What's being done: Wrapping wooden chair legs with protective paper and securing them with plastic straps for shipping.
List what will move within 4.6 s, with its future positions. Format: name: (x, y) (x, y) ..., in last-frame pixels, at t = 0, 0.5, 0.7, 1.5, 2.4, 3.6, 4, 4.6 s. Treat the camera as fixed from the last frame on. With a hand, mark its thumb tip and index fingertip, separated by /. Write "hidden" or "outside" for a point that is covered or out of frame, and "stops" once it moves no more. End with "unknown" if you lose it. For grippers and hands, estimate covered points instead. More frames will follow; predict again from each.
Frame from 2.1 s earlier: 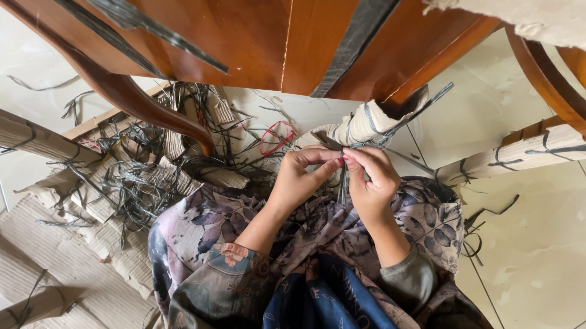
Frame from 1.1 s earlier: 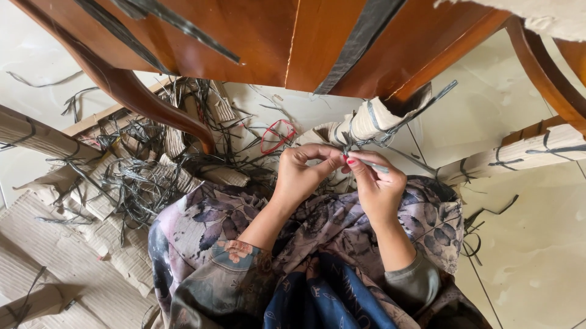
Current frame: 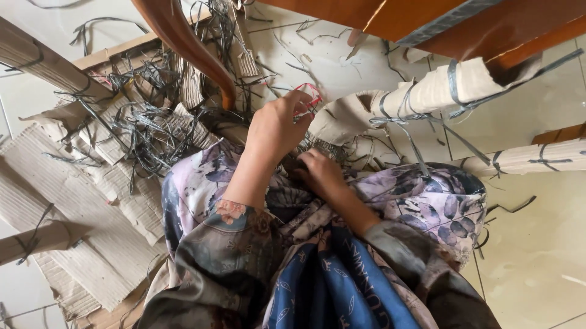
grey plastic strap: hidden (327, 153) (334, 139) hidden (323, 147) (340, 169) (363, 164) (383, 139)
left hand: (306, 121)/(306, 103) (314, 146)/(320, 140) (308, 132)/(318, 133) (285, 87)/(259, 65) (311, 147)/(316, 154) (299, 122)/(300, 119) (313, 130)/(314, 125) (351, 128)/(351, 116)
right hand: (299, 172)/(300, 161) (333, 152)/(330, 154) (353, 148)/(350, 148) (293, 168)/(298, 161) (347, 129)/(344, 133) (383, 191)/(363, 177) (413, 157)/(412, 169) (428, 137)/(418, 136)

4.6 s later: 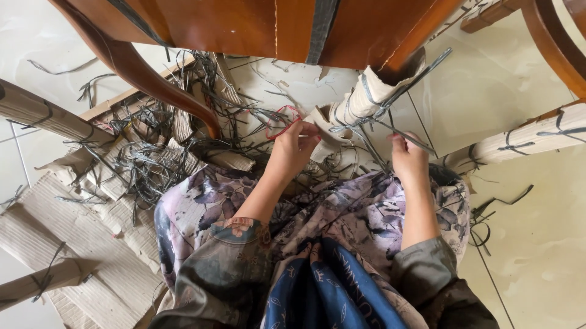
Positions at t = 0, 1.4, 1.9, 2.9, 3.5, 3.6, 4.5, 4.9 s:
grey plastic strap: (353, 146) (353, 135) (343, 146) (336, 151) (341, 151) stops
left hand: (318, 140)/(316, 130) (317, 130)/(311, 127) (333, 151)/(332, 148) (354, 191)/(360, 188) (338, 145)/(341, 142) (337, 146)/(341, 143) (336, 152)/(339, 150) (333, 157)/(339, 156)
right hand: (397, 138)/(388, 138) (359, 132)/(357, 131) (351, 149)/(361, 157) (329, 153)/(335, 155) (341, 152)/(338, 167) (337, 158)/(337, 170) (344, 143)/(340, 143) (346, 148)/(340, 149)

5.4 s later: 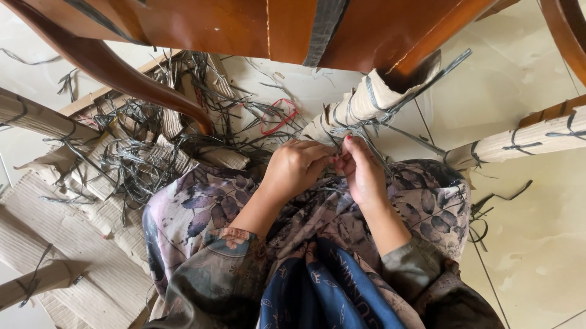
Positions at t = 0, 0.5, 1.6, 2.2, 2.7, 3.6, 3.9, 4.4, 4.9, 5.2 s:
grey plastic strap: (336, 154) (338, 152) (341, 133) (335, 135) (335, 141) (333, 148) stops
left hand: (333, 156)/(330, 155) (322, 145)/(318, 153) (352, 116)/(327, 139) (318, 137)/(321, 139) (327, 141)/(328, 135) (331, 146)/(329, 139) stops
right hand: (350, 136)/(348, 148) (360, 144)/(346, 151) (350, 125)/(354, 134) (345, 133)/(352, 133) (343, 150)/(344, 150) (324, 163)/(327, 165) stops

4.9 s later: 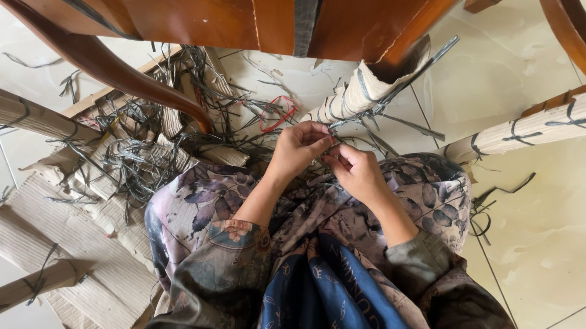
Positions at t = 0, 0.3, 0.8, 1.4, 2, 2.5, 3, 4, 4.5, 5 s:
right hand: (323, 160)/(327, 160) (323, 160)/(327, 160) (323, 160)/(327, 161) (323, 161)/(328, 161) (325, 158)/(332, 169) (330, 156)/(339, 175) (351, 147)/(351, 143) (332, 137)/(334, 133) (337, 134)/(339, 131) (340, 132)/(343, 129)

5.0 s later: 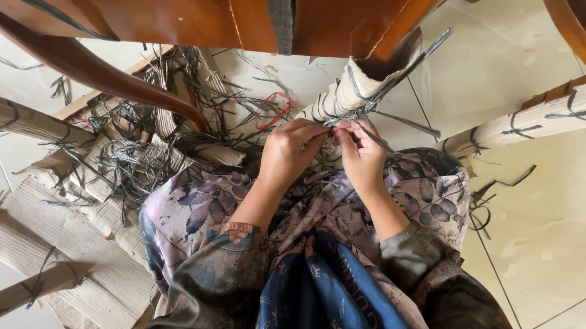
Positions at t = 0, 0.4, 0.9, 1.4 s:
grey plastic strap: (331, 131) (329, 122) (314, 118) (314, 118)
left hand: (324, 133)/(327, 128) (305, 120)/(305, 119) (278, 117)/(282, 111) (274, 118)/(278, 111)
right hand: (335, 127)/(338, 124) (353, 120)/(356, 122) (314, 161)/(310, 157) (316, 145)/(322, 155)

